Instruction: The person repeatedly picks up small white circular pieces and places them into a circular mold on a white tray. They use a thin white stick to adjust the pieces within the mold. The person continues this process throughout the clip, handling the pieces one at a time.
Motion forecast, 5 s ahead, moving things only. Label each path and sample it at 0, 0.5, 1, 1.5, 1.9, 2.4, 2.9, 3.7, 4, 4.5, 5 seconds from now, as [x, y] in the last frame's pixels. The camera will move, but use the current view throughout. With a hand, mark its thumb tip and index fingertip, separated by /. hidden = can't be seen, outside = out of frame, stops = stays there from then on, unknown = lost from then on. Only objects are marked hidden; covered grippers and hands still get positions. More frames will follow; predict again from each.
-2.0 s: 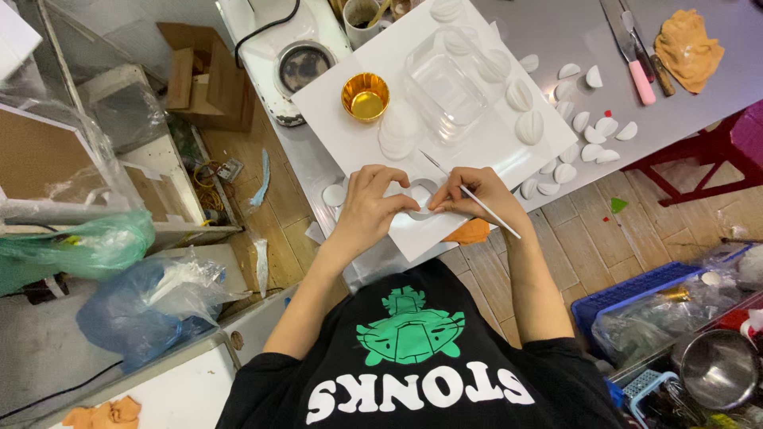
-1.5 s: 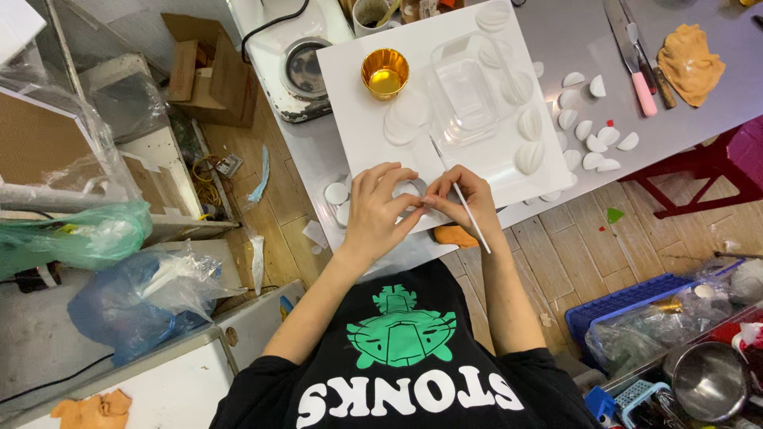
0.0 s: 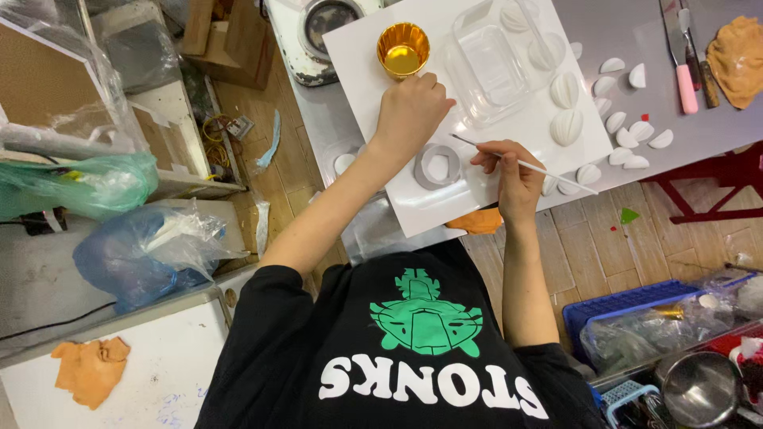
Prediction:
thin white brush: [525, 164] [520, 165] [485, 165] [475, 169] [473, 172] [483, 188] [510, 192] [511, 187] [535, 46] [552, 18] [570, 177]
gray ring mold: [438, 166] [438, 166] [442, 167] [438, 163] [508, 155] stops
white round disc: hidden [421, 116] [420, 175] [412, 171] [421, 185] [428, 189] [460, 189] [459, 198] [449, 221] [441, 219] [456, 223]
left hand: [451, 106]/[434, 102] [419, 120]/[413, 117] [414, 174]/[411, 170] [414, 169]/[407, 168] [410, 184]/[410, 178] [414, 186]/[420, 178] [413, 187]/[416, 185] [463, 201]/[455, 196] [444, 212]/[435, 215] [437, 203]/[431, 204] [458, 206]/[444, 210]
right hand: [510, 151]/[482, 147] [509, 158]/[495, 153] [467, 185]/[480, 175] [450, 188]/[471, 179] [449, 189]/[468, 179] [442, 179]/[479, 185] [470, 189]/[501, 191] [472, 197]/[489, 188] [497, 23]/[491, 32] [496, 36]/[507, 30] [544, 172]/[539, 173]

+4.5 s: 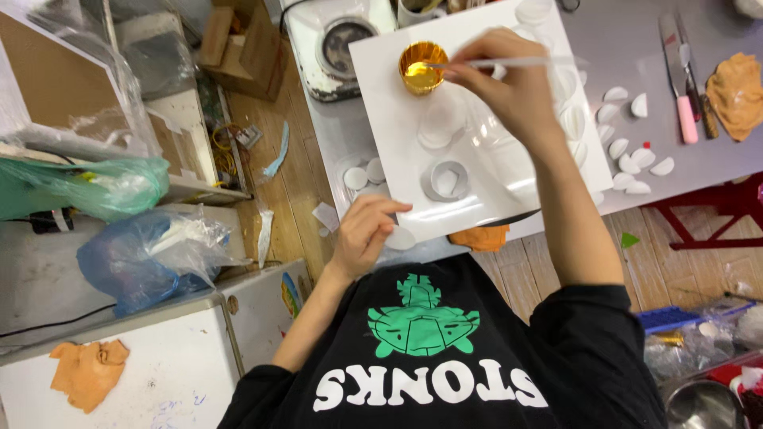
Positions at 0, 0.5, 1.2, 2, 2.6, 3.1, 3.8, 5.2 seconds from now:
thin white brush: [501, 62] [522, 205] [510, 206] [510, 245] [510, 224] [437, 45] [506, 262] [475, 210]
gray ring mold: [448, 181] [448, 181] [440, 189] [429, 186] [429, 186] [429, 186] [435, 191] [417, 198]
white round disc: [399, 237] [415, 242] [410, 239] [448, 238] [425, 241] [419, 238] [426, 253] [423, 216]
left hand: [396, 223]/[392, 223] [417, 226]/[404, 229] [413, 224]/[399, 226] [441, 233]/[434, 227] [418, 236]/[408, 236] [415, 225]/[407, 227] [423, 248]/[405, 247] [412, 203]/[402, 210]
right hand: [451, 75]/[463, 69] [499, 198]/[496, 199] [481, 196]/[478, 200] [468, 233]/[495, 235] [495, 203]/[481, 184] [411, 53]/[429, 57] [486, 242]/[490, 239] [443, 201]/[469, 211]

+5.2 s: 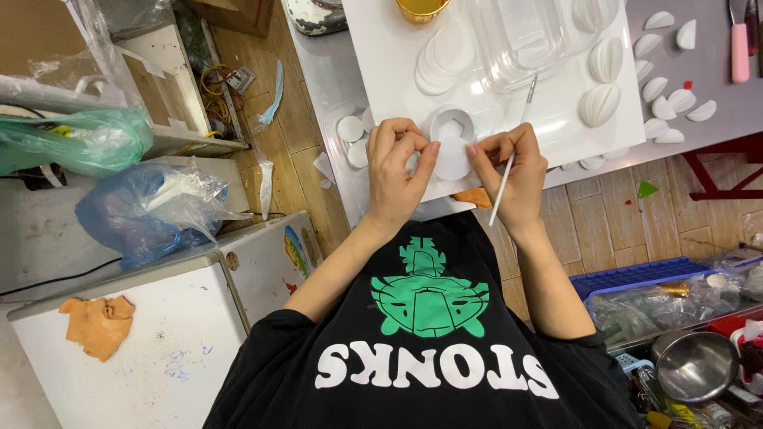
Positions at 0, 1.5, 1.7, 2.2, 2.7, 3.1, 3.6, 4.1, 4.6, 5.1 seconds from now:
thin white brush: [511, 153] [500, 162] [496, 163] [497, 161] [494, 161] [497, 152] [500, 152] [500, 153] [499, 153] [491, 140]
left hand: [439, 147]/[427, 155] [429, 156]/[418, 163] [427, 158]/[416, 165] [426, 159]/[414, 166] [425, 154]/[415, 158] [427, 152]/[417, 155] [431, 152]/[419, 156] [430, 149]/[416, 155] [431, 149]/[414, 153] [435, 154]/[430, 147]
right hand: [473, 144]/[504, 155] [457, 154]/[488, 170] [454, 156]/[487, 172] [454, 156]/[489, 170] [453, 153]/[482, 164] [455, 144]/[489, 157] [456, 146]/[490, 158] [455, 147]/[488, 157] [454, 148]/[487, 158] [462, 149]/[471, 150]

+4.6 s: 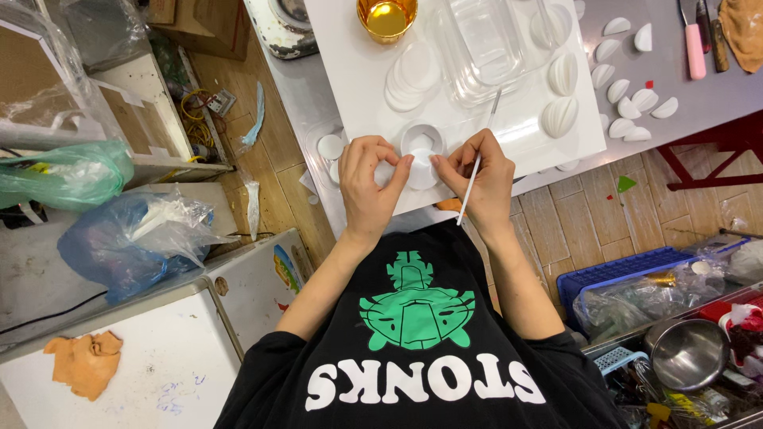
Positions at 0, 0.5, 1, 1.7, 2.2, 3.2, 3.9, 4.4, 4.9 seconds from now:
thin white brush: [478, 158] [469, 147] [476, 133] [482, 50] outside [512, 200] [469, 195] [469, 196] [499, 188]
gray ring mold: [422, 144] [420, 140] [419, 140] [433, 146] [433, 150] [433, 150] [420, 158] [409, 155] [403, 153]
left hand: [411, 160]/[395, 165] [416, 165]/[410, 158] [419, 169]/[413, 159] [425, 169]/[417, 160] [415, 71]/[403, 42] [431, 78]/[412, 42] [426, 82]/[416, 40] [419, 76]/[416, 50] [419, 163]/[408, 151]
right hand: [434, 157]/[467, 164] [442, 158]/[450, 158] [442, 155]/[453, 149] [474, 42]/[448, 1] outside [484, 171]/[497, 169] [435, 177]/[437, 166] [435, 178]/[438, 168] [456, 168]/[478, 165]

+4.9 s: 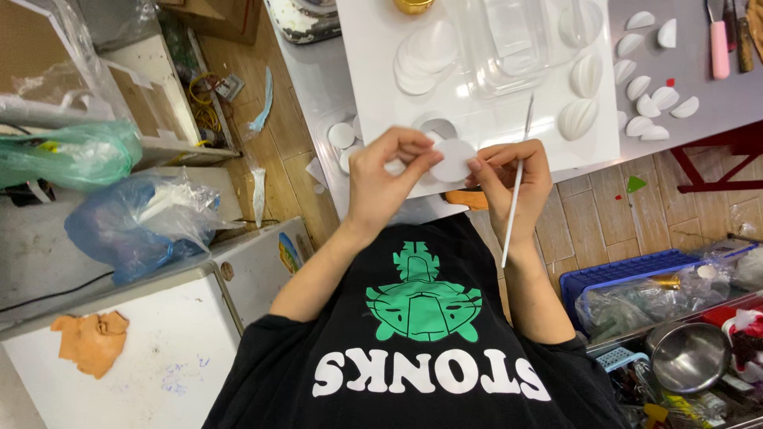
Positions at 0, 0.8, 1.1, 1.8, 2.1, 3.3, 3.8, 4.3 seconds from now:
thin white brush: [517, 182] [502, 236] [504, 233] [528, 200] [528, 172] [493, 178] [483, 173] [481, 170]
white round disc: [452, 160] [435, 206] [437, 205] [439, 203] [439, 201] [438, 174] [428, 171] [427, 168]
left hand: [438, 154]/[427, 141] [424, 200]/[414, 185] [425, 201]/[416, 187] [428, 196]/[418, 186] [428, 195]/[418, 185] [420, 163]/[405, 157] [413, 160]/[393, 156] [411, 156]/[394, 153]
right hand: [475, 160]/[497, 158] [484, 197]/[472, 194] [487, 194]/[477, 192] [485, 184]/[474, 176] [483, 162]/[463, 162] [454, 157]/[484, 163] [446, 151]/[476, 163] [443, 146]/[473, 160]

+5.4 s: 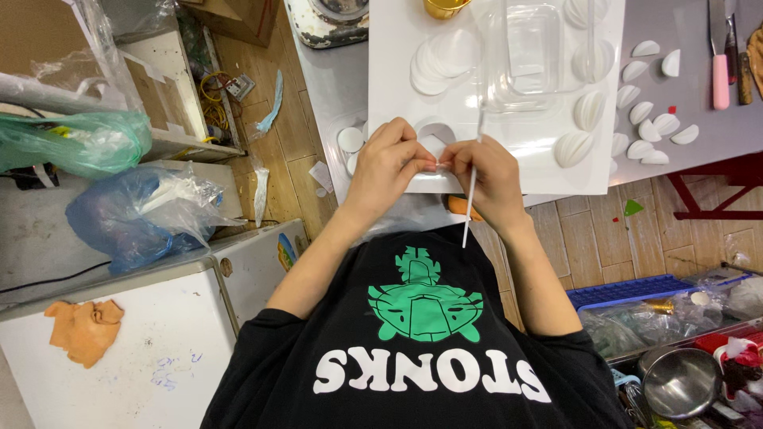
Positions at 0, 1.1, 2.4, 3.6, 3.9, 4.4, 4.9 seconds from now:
thin white brush: [473, 174] [491, 181] outside [506, 217] [482, 218] [486, 181] [480, 153]
white round disc: hidden hidden [420, 203] [415, 202] [428, 228] [424, 177] [426, 154]
left hand: [433, 164]/[427, 158] [460, 63]/[444, 57] [415, 184]/[412, 181] [410, 186]/[404, 188] [434, 255]/[425, 242] [413, 177]/[405, 177] [409, 148]/[401, 157]
right hand: [454, 165]/[464, 170] [448, 166]/[461, 164] outside [488, 203]/[468, 197] [444, 227]/[463, 224] [439, 181]/[465, 185] [446, 139]/[468, 153]

